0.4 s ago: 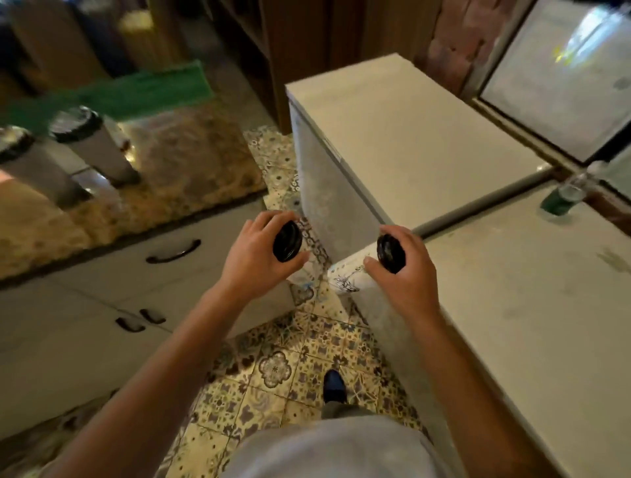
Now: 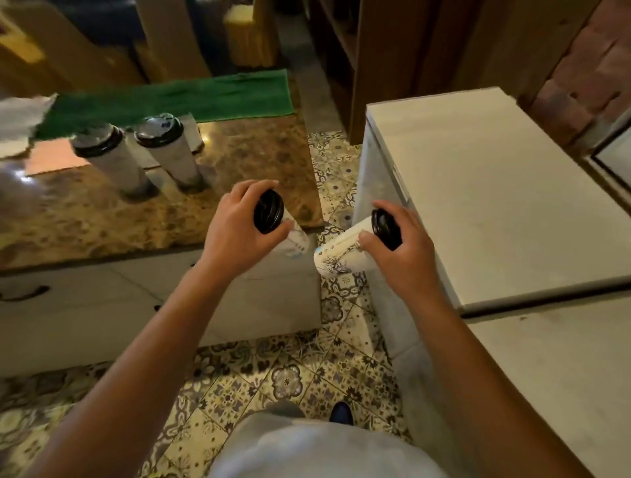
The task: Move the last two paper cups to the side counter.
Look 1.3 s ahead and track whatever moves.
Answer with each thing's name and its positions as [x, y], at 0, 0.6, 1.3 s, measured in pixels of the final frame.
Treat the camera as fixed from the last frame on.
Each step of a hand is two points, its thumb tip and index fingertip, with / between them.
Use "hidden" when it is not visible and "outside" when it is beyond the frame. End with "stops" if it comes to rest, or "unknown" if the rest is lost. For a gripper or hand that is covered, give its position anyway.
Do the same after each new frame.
white paper cup with black lid: [281, 226] [238, 140] [226, 138]
white paper cup with black lid: [357, 245] [284, 141] [260, 135]
left hand: [290, 224]/[273, 184] [252, 139]/[242, 100] [247, 137]/[234, 96]
right hand: [362, 234]/[372, 200] [280, 130]/[289, 100] [243, 137]/[246, 97]

